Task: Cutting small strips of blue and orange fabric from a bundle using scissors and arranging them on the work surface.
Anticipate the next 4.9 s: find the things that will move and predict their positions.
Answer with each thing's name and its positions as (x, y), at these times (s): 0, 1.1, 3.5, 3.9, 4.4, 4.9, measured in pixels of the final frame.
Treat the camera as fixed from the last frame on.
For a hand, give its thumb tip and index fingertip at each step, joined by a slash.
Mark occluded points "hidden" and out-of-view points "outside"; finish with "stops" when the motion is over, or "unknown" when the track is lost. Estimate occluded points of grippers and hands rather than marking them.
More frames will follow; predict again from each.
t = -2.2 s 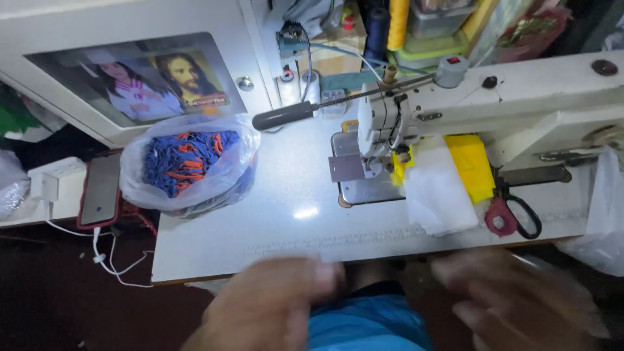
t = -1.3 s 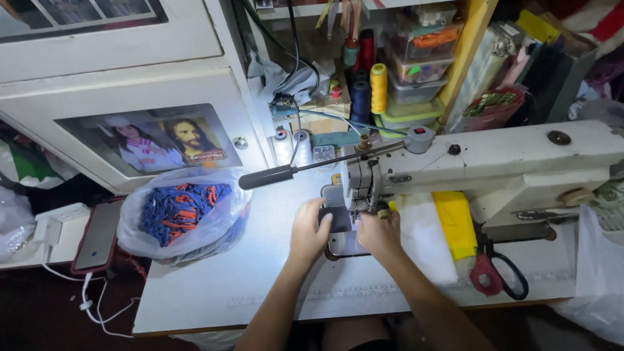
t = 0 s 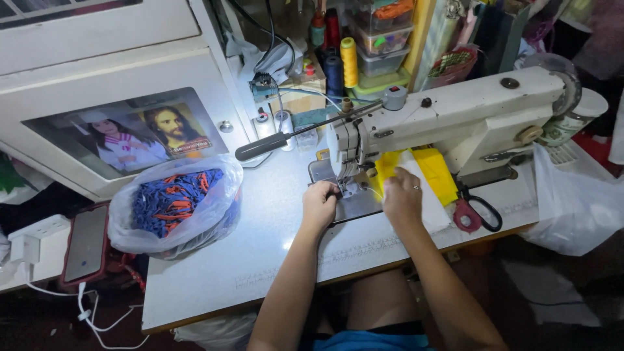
white fabric sheet: (427, 195) (317, 232) (252, 192) (295, 239) (283, 218) (283, 245)
left hand: (332, 195)/(338, 194) (305, 211)/(319, 205) (190, 314)/(208, 241) (284, 233)/(283, 224) (268, 223)/(257, 207) (269, 227)/(267, 214)
right hand: (385, 185)/(387, 182) (328, 248)/(314, 237) (405, 276)/(395, 220) (308, 230)/(301, 212) (317, 230)/(319, 230) (319, 222)/(321, 223)

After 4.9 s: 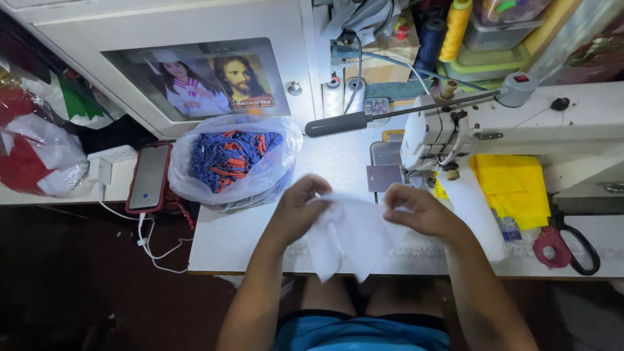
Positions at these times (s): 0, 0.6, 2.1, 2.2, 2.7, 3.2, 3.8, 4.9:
white fabric sheet: (351, 234) (345, 218) (339, 230) stops
large bundle of blue and orange strips: (232, 159) (232, 159) (232, 159) (233, 158) (229, 162) (234, 154) (229, 139) (250, 170)
small clump of blue and orange strips: hidden hidden hidden hidden hidden hidden (202, 94) (358, 196)
translucent plastic bag: (235, 165) (235, 165) (237, 165) (238, 163) (238, 166) (235, 172) (227, 180) (242, 175)
left hand: (331, 204)/(331, 189) (343, 222)/(336, 197) (273, 201)/(273, 199) (285, 200)/(275, 198) (278, 198)/(258, 188) (261, 162)/(197, 160) (277, 156)/(219, 140) (339, 197)/(340, 185)
right hand: (386, 211)/(387, 213) (342, 227)/(351, 197) (257, 181)/(240, 156) (237, 183)/(216, 143) (233, 152)/(226, 138) (234, 144)/(224, 127) (216, 115)/(203, 77) (343, 209)/(334, 187)

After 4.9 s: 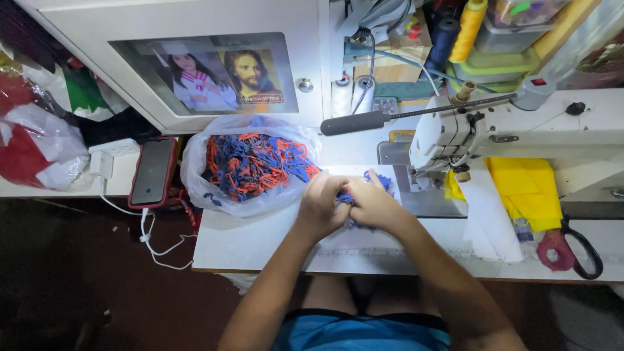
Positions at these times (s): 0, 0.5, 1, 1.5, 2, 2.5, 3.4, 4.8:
small clump of blue and orange strips: (363, 195) (369, 204) (362, 201) (366, 206) stops
left hand: (345, 195)/(347, 183) (279, 171)/(285, 160) (289, 175)/(296, 153) (263, 173)/(269, 155) (290, 168)/(301, 156) (278, 167)/(291, 146) (319, 209)/(300, 191) (528, 240)/(531, 196)
right hand: (346, 207)/(338, 185) (359, 191)/(354, 189) (312, 173)/(298, 154) (390, 182)/(385, 178) (339, 193)/(343, 165) (360, 187)/(351, 175) (466, 205)/(479, 187) (559, 252)/(562, 251)

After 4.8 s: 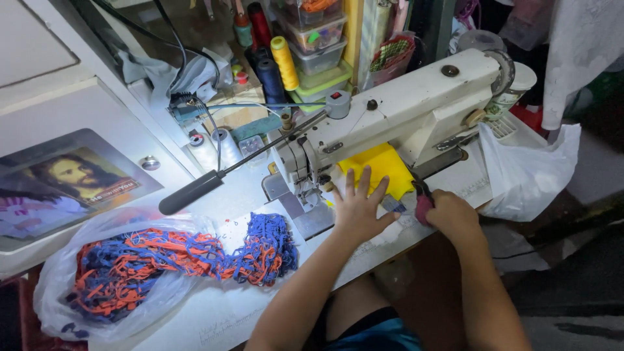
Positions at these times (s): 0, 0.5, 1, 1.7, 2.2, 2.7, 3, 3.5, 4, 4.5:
red and black handled scissors: (423, 197) (437, 227) (422, 215) (451, 250) (414, 246) (310, 283) (315, 257) (290, 234) (263, 256) (262, 260)
yellow fabric pieces: (380, 170) (391, 174) (382, 199) (387, 174) (373, 175) stops
left hand: (399, 214)/(386, 178) (403, 208)/(389, 181) (361, 183)/(373, 184) (365, 168)/(357, 157) (348, 224)/(349, 212) (189, 256)/(207, 240) (205, 263)/(213, 250) (219, 269)/(227, 257) (223, 286)/(235, 278) (223, 288)/(236, 286)
right hand: (429, 210)/(433, 207) (452, 262)/(455, 247) (435, 262)/(442, 249) (468, 305)/(460, 277) (427, 291)/(442, 282) (341, 330)/(335, 314) (357, 291)/(352, 273) (331, 247)/(329, 223) (306, 269)/(302, 241) (295, 282)/(301, 251)

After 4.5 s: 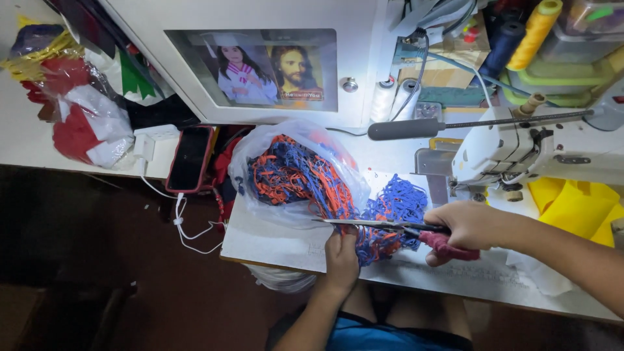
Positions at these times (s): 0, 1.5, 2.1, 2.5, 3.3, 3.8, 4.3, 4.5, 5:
red and black handled scissors: (400, 226) (370, 228) (402, 231) (403, 227) (445, 221) (431, 235) (459, 277) (425, 283) (406, 253)
left hand: (351, 228)/(359, 233) (352, 241)/(352, 252) (370, 239)/(357, 250) (387, 236)/(374, 245) (396, 211)/(388, 192) (389, 198)/(379, 183) (356, 186)/(360, 192) (372, 184)/(368, 195) (378, 203)/(371, 214)
right hand: (425, 265)/(445, 242) (400, 272)/(414, 240) (430, 280)/(443, 255) (432, 267)/(441, 251) (469, 277)/(474, 257) (443, 284)/(452, 275) (473, 329)/(462, 312) (439, 338)/(438, 328) (416, 284)/(424, 299)

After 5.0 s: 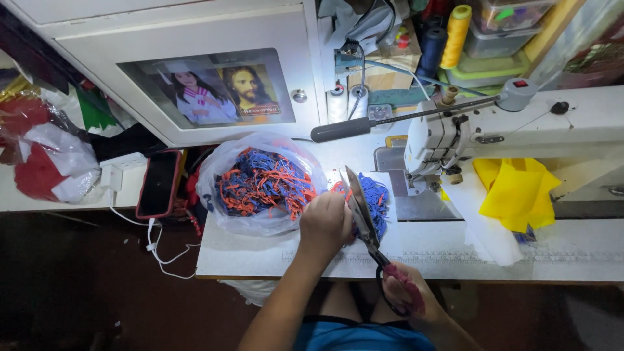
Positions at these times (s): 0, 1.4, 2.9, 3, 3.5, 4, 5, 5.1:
red and black handled scissors: (373, 248) (371, 261) (431, 255) (434, 257) (444, 270) (433, 249) (441, 254) (439, 250)
large bundle of blue and orange strips: (263, 183) (252, 164) (259, 164) stops
left hand: (342, 204)/(336, 215) (311, 169)/(316, 169) (352, 183)/(358, 185) (344, 183)/(350, 185) (381, 196)/(377, 191) (362, 196)/(371, 190) (372, 178)/(361, 181) (359, 182)/(359, 178)
right hand: (384, 276)/(395, 289) (391, 290)/(384, 302) (433, 300)/(465, 299) (439, 304)/(470, 302) (454, 316)/(478, 320) (450, 311)/(444, 284) (463, 299)/(475, 299) (453, 297)/(477, 294)

